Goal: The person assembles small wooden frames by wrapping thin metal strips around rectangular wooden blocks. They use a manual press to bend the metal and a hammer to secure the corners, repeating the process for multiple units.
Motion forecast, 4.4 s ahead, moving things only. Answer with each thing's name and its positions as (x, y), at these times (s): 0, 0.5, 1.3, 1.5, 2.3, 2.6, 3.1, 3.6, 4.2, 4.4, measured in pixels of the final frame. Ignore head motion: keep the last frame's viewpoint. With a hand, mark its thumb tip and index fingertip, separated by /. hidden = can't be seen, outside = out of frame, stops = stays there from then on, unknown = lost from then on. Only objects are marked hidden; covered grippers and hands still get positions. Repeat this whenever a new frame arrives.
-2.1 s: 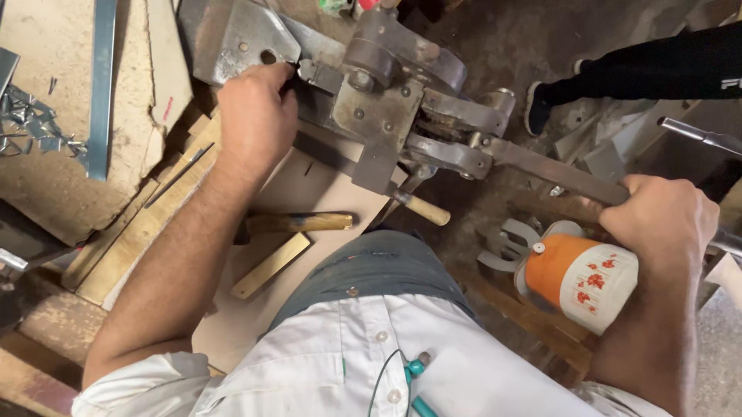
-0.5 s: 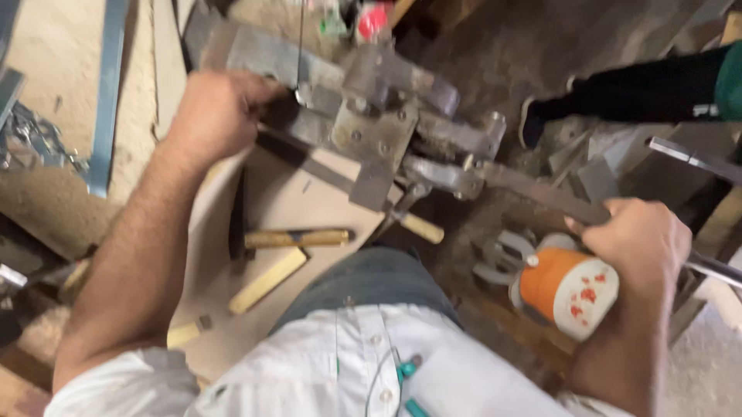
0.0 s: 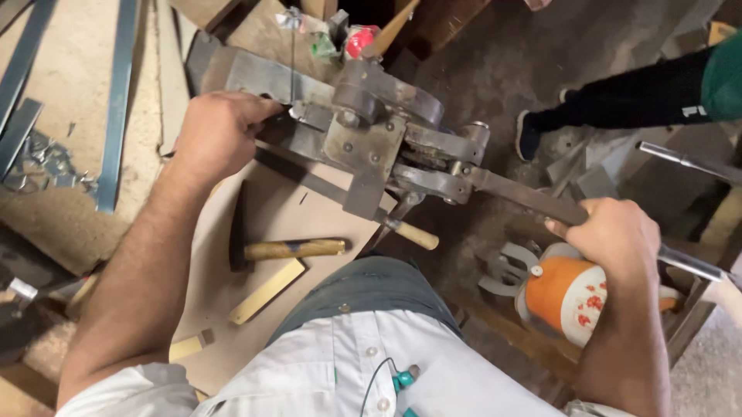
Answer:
thin blue steel strip: (291, 100) (175, 247) (255, 256) (257, 254) (251, 219) (256, 164) (292, 89) (298, 78) (292, 86) (294, 87)
long yellow wooden block: (268, 291) (268, 291) (276, 273) (274, 279) (313, 236) (278, 256) stops
long steel press lever: (589, 220) (566, 147) (566, 147) (566, 147) (566, 147) (566, 147) (598, 185) (586, 195) (586, 204) (592, 212)
left hand: (250, 119)/(277, 101) (243, 275)/(280, 262) (294, 276)/(252, 259) (286, 270)/(255, 251) (262, 237)/(250, 232) (251, 183)/(249, 168) (263, 102)/(272, 95) (262, 96)/(272, 96) (272, 110)/(278, 97) (271, 115)/(276, 105)
right hand: (546, 223)/(572, 218) (446, 211)/(461, 193) (315, 271)/(298, 258) (312, 278)/(298, 260) (325, 250)/(321, 224) (412, 195)/(423, 166) (586, 196)/(603, 175) (558, 205)/(586, 199) (556, 212)/(580, 201) (549, 212)/(573, 203)

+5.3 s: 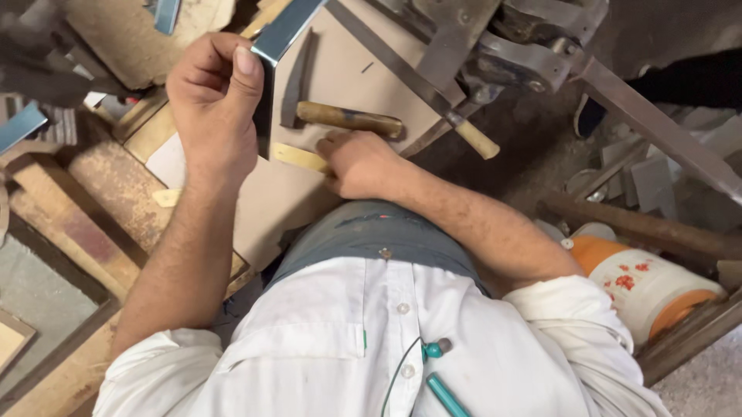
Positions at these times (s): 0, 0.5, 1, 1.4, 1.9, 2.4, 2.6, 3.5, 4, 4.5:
thin blue steel strip: (267, 52) (303, 73) (318, 80) (328, 116) (325, 171) (327, 192) (324, 195) (335, 25) outside outside
long yellow wooden block: (311, 161) (314, 116) (334, 121) (359, 124) (338, 153) (319, 163) (318, 167) (271, 147) stops
long steel press lever: (667, 133) (667, 133) (667, 133) (667, 133) (667, 133) (667, 133) (667, 133) (651, 123) (679, 150) (637, 185)
left hand: (253, 53)/(260, 60) (281, 78)/(313, 67) (306, 85)/(331, 73) (333, 124)/(330, 114) (300, 172)/(303, 159) (300, 205)/(317, 187) (301, 209)/(314, 194) (279, 68)/(307, 49) outside outside
right hand: (332, 177)/(328, 157) (316, 162)/(339, 127) (339, 155)/(348, 118) (401, 132)/(386, 111) (401, 138)/(381, 133) (382, 146)/(363, 144) (377, 150)/(359, 150) (584, 131)/(640, 91) (672, 185)/(695, 166) (586, 193)/(621, 204)

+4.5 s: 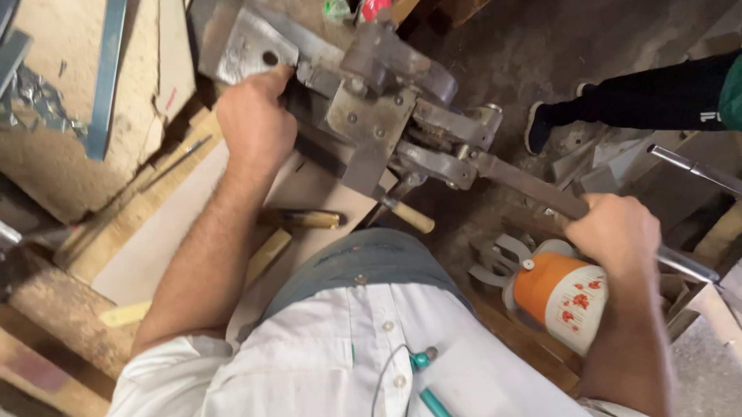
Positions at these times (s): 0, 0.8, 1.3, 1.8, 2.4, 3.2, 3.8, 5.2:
thin blue steel strip: (296, 61) (298, 64) (302, 64) (313, 113) (238, 275) (249, 252) (241, 254) (327, 67)
long yellow wooden block: (264, 257) (264, 257) (264, 257) (264, 257) (265, 262) (267, 270) (269, 266) (289, 273)
long steel press lever: (594, 215) (591, 214) (597, 219) (604, 194) (485, 196) (485, 196) (485, 196) (644, 176)
left hand: (275, 97)/(292, 67) (280, 95)/(294, 66) (277, 97)/(296, 68) (270, 140)/(286, 122) (230, 270)/(229, 250) (266, 263)/(252, 246) (248, 275)/(236, 246) (317, 80)/(315, 75)
right hand: (556, 220)/(589, 224) (571, 225)/(587, 214) (570, 227)/(585, 215) (558, 195)/(581, 172) (321, 252)/(296, 211) (318, 247)/(294, 238) (316, 253)/(294, 238) (607, 184)/(632, 170)

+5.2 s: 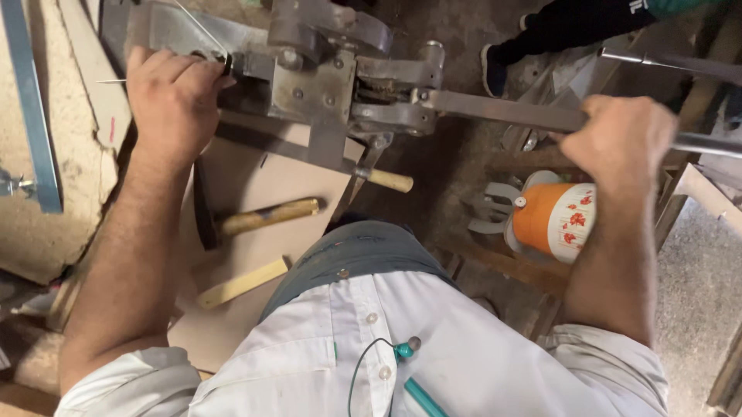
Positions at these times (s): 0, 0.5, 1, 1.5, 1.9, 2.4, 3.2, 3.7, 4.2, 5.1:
thin blue steel strip: (227, 60) (233, 54) (230, 47) (235, 63) (241, 58) (215, 174) (201, 284) (204, 276) (197, 279) (238, 280)
long yellow wooden block: (243, 283) (243, 283) (243, 283) (243, 283) (243, 283) (243, 283) (221, 261) (202, 287) (187, 299) (160, 322)
long steel press lever: (586, 123) (585, 141) (579, 146) (577, 150) (581, 150) (539, 131) hidden hidden hidden hidden
left hand: (220, 76)/(214, 72) (220, 71)/(215, 70) (221, 77)/(217, 70) (218, 78)/(221, 81) (219, 74)/(219, 74) (199, 195)/(175, 188) (210, 287)/(187, 274) (225, 285)/(201, 266) (214, 286)/(201, 269) (204, 307)/(208, 297)
right hand: (557, 134)/(582, 115) (554, 156)/(592, 146) (551, 165)/(582, 152) (556, 165)/(590, 156) (548, 163)/(574, 156) (498, 149)/(533, 119) (276, 234)/(255, 222) (265, 258)/(240, 242) (262, 255)/(241, 245) (278, 223)/(249, 201)

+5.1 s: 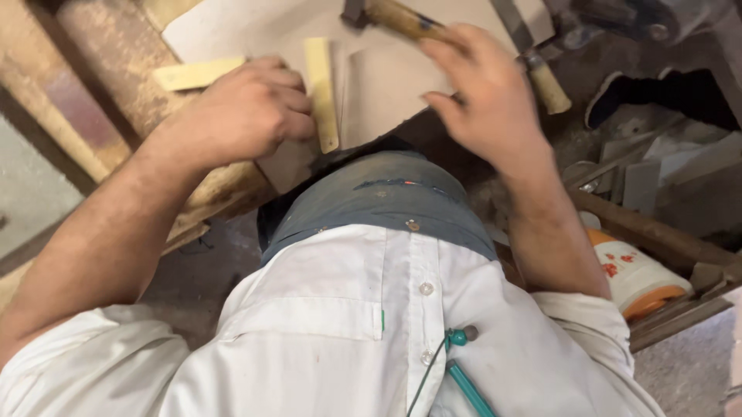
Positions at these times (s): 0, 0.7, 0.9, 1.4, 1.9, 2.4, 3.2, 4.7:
thin blue steel strip: (343, 133) outside outside outside outside outside outside (275, 146)
long yellow wooden block: (321, 95) (321, 95) (321, 95) (321, 95) (321, 95) (321, 95) (321, 95) (305, 69)
long steel press lever: hidden (676, 170) (694, 197) (692, 206) (674, 210) (688, 211) (668, 215) hidden
left hand: (289, 139)/(302, 130) outside outside outside outside outside outside (272, 169)/(252, 128)
right hand: (428, 101)/(435, 54) (621, 143)/(650, 136) (643, 177)/(658, 168) (686, 217)/(708, 199) (650, 219)/(659, 208) (664, 226)/(678, 212) (636, 216)/(652, 205) (338, 51)/(285, 24)

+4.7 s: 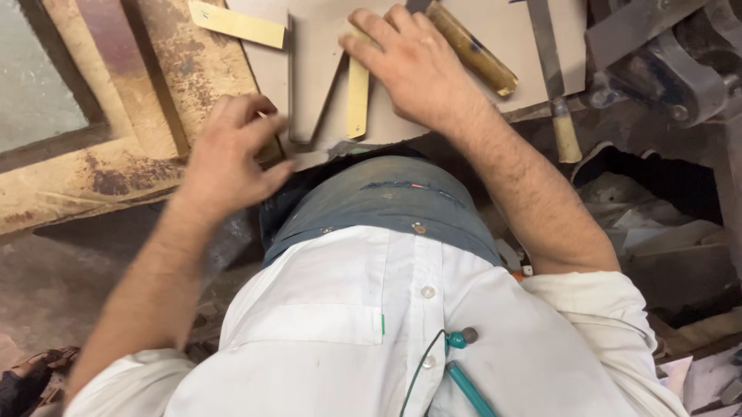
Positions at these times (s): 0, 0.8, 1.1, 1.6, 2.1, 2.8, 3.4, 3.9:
thin blue steel strip: (301, 144) (304, 108) (329, 89) (337, 85) (332, 81) outside outside outside
long yellow wooden block: (358, 83) (397, 99) (379, 98) (389, 102) (386, 104) (383, 83) stops
long steel press lever: hidden hidden hidden hidden outside outside (708, 248) (710, 239)
left hand: (293, 164)/(284, 122) (322, 128)/(318, 85) (346, 122)/(337, 77) (347, 107)/(342, 69) (325, 91)/(326, 79) outside outside outside
right hand: (383, 71)/(344, 37) (429, 120)/(435, 91) (401, 124)/(407, 85) (419, 116)/(421, 88) (418, 115)/(430, 89) (658, 191)/(703, 193) (652, 242)/(671, 252) (644, 240)/(665, 245)

